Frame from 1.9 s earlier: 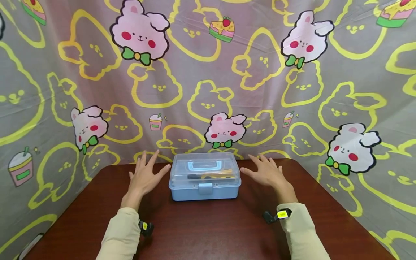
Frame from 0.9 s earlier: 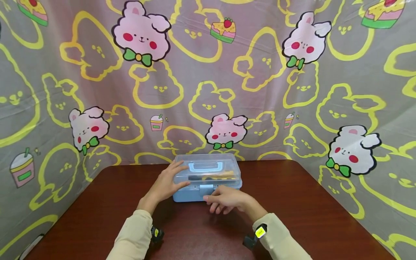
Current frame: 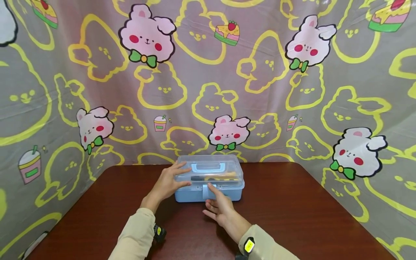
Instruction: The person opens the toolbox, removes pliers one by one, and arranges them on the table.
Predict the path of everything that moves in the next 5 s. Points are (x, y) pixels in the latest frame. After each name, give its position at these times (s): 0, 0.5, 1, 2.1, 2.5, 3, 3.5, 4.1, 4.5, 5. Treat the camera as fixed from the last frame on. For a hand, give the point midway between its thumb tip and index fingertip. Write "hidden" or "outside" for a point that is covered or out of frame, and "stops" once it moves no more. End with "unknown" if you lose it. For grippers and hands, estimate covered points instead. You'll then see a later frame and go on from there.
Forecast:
left hand: (191, 177) (191, 177) (191, 177) (178, 176) (181, 183) (179, 183) (178, 174) (178, 166) (178, 163) (176, 158)
right hand: (209, 189) (207, 194) (208, 203) (245, 186) (239, 182) (238, 182) (240, 176) (241, 168) (241, 166) (242, 159)

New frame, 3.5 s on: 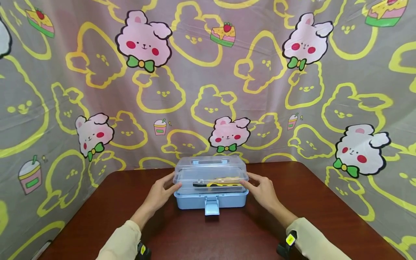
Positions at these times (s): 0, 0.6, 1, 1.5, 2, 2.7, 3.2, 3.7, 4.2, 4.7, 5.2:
left hand: (179, 178) (178, 169) (178, 167) (176, 162) (178, 152) (176, 149) (179, 153) (179, 156) (181, 159) (185, 167) (179, 165)
right hand: (241, 177) (242, 170) (242, 167) (242, 160) (240, 150) (241, 146) (238, 152) (237, 156) (235, 161) (235, 169) (244, 169)

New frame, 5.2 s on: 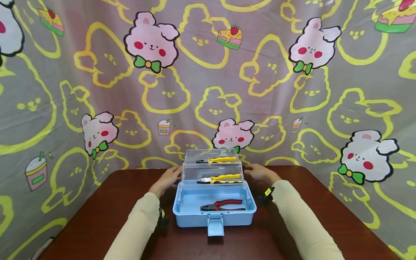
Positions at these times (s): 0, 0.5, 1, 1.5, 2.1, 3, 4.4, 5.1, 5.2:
yellow pliers with dark jaws: (216, 160) (216, 160) (216, 160) (216, 160) (215, 161) (216, 158) (264, 160) (286, 173) (286, 175)
left hand: (182, 166) (182, 170) (189, 193) (189, 196) stops
right hand: (247, 172) (238, 152) (221, 156) (219, 166) (219, 163) (220, 160) (271, 164) (291, 177) (292, 179)

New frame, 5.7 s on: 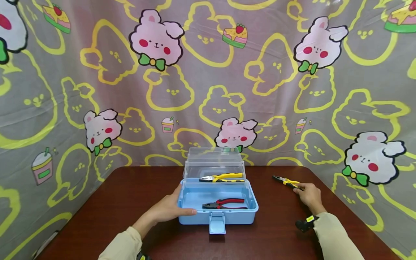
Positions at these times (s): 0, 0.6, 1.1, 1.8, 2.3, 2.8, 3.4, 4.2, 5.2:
yellow pliers with dark jaws: (291, 183) (292, 184) (292, 183) (296, 184) (301, 186) stops
right hand: (296, 186) (296, 188) (294, 184) (271, 172) (255, 167) (235, 168) (224, 175) (223, 178) (224, 174)

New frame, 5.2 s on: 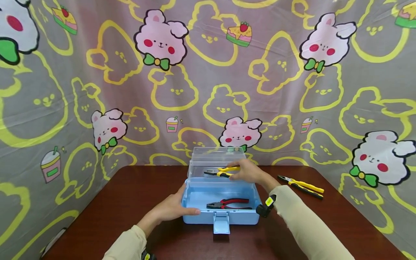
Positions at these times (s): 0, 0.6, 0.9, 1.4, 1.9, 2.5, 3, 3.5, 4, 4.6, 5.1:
yellow pliers with silver jaws: (226, 172) (242, 168) (252, 167) (266, 169) (283, 178) (290, 186) (294, 191) (294, 192) (294, 192) (296, 195) (296, 195)
right hand: (228, 174) (243, 169) (255, 169) (270, 171) (285, 181) (292, 190) (296, 194) (295, 195) (294, 192) (282, 183) (263, 181)

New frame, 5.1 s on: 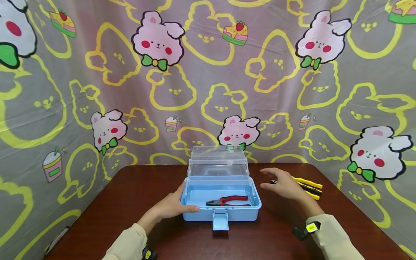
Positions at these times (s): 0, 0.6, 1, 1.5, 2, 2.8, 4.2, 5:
red and black pliers: (227, 201) (227, 201) (227, 201) (227, 201) (227, 201) (223, 200) (241, 190) (275, 189)
right hand: (262, 179) (240, 183) (232, 187) (222, 198) (225, 203) (221, 201) (240, 189) (274, 189)

